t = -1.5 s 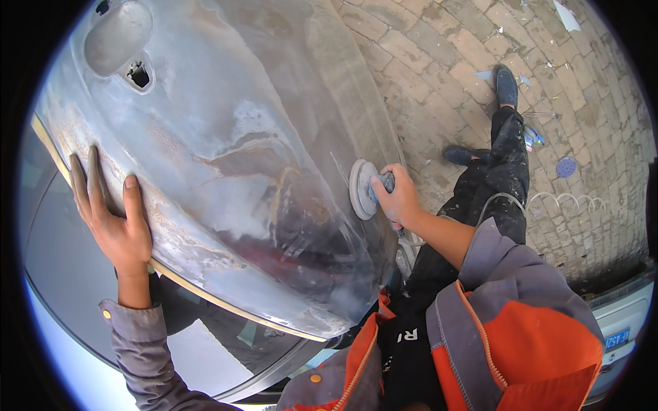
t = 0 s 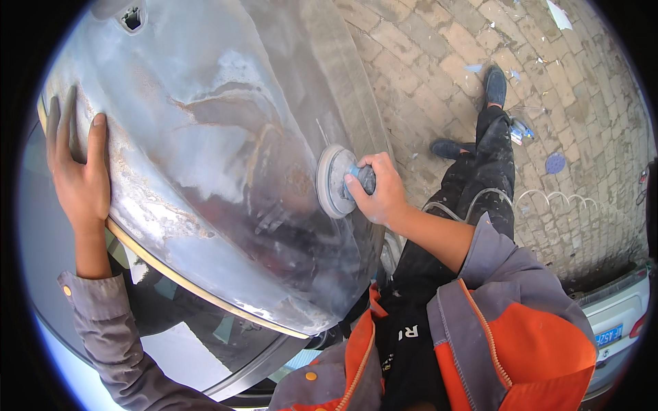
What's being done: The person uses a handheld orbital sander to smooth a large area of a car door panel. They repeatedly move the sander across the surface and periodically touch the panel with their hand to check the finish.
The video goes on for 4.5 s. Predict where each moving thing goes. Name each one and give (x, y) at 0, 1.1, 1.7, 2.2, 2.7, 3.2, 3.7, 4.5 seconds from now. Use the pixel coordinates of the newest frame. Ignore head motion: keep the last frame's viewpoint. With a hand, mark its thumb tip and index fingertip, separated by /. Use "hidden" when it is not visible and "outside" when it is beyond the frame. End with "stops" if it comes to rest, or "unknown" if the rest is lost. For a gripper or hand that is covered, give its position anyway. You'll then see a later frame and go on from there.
handheld orbital sander: (344, 181) (339, 165) (319, 130) (308, 106) (300, 90) (278, 67) (199, 64) (192, 17)
left hand: (98, 115)/(74, 89) (96, 117)/(75, 88) (99, 118)/(77, 89) (103, 117)/(79, 88) (104, 120)/(80, 87) (112, 130)/(84, 93) (126, 132)/(96, 94) (121, 121)/(94, 91)
right hand: (346, 179)/(360, 163) (340, 162)/(355, 146) (321, 123)/(338, 107) (312, 97)/(328, 84) (304, 78)/(322, 68) (281, 61)/(302, 47) (201, 82)/(208, 42) (186, 29)/outside

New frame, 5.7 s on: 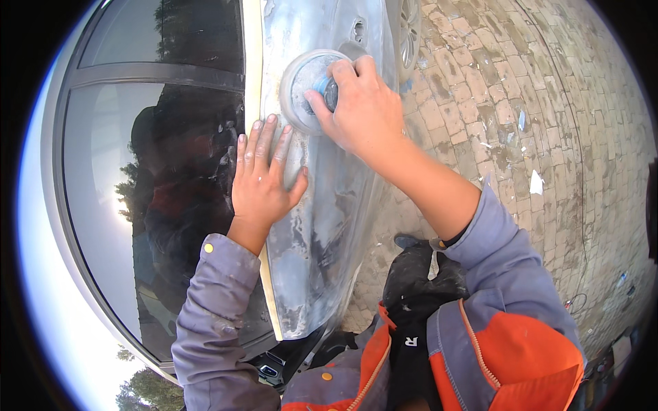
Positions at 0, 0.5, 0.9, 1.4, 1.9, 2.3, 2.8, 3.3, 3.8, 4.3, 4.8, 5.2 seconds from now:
handheld orbital sander: (321, 91) (315, 95) (325, 90) (331, 89) (338, 93) (343, 83) (340, 54) (337, 29) (344, 18) (332, 46) (330, 38) (324, 19)
left hand: (300, 168)/(288, 127) (314, 170)/(289, 122) (323, 173)/(299, 126) (382, 166)/(386, 160) (339, 112)/(380, 96) (346, 94)/(388, 83) (343, 64)/(389, 58) (334, 32)/(386, 44) (345, 16)/(382, 34) (324, 50)/(380, 47) (326, 35)/(378, 43) (317, 15)/(367, 25)
right hand: (312, 98)/(333, 74) (307, 103)/(323, 80) (319, 97)/(336, 74) (329, 105)/(349, 74) (333, 116)/(341, 82) (343, 106)/(348, 68) (339, 74)/(347, 39) (334, 50)/(347, 13) (336, 31)/outside (338, 61)/(340, 33) (324, 57)/(339, 19) (314, 36)/(332, 1)

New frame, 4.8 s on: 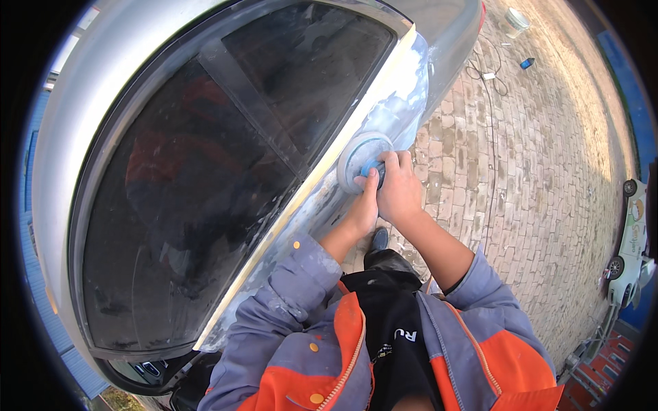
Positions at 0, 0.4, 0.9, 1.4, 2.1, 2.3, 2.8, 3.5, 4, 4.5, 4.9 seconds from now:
handheld orbital sander: (367, 164) (374, 150) (378, 143) (390, 122) (400, 114) (400, 108) (408, 86) (420, 78) (413, 101) (411, 114) (414, 110)
left hand: (370, 168)/(387, 179) (376, 152)/(390, 163) (385, 142)/(398, 154) (401, 119)/(405, 140) (413, 136)/(400, 156) (365, 162)/(362, 135) (349, 171)/(354, 141) stops
right hand: (358, 180)/(382, 158) (363, 163)/(389, 144) (370, 152)/(396, 138) (382, 131)/(408, 118) (389, 121)/(415, 109) (389, 114)/(415, 102) (399, 89)/(425, 82) (410, 75)/(433, 75) (403, 103)/(426, 98) (401, 114)/(424, 105) unknown

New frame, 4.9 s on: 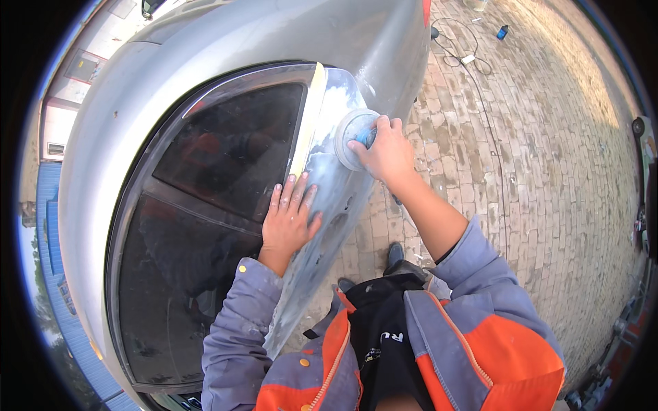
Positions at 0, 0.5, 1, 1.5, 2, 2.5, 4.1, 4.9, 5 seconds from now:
handheld orbital sander: (364, 139) (368, 133) (360, 125) (358, 112) (353, 94) (355, 99) (347, 154) (357, 145) (358, 147)

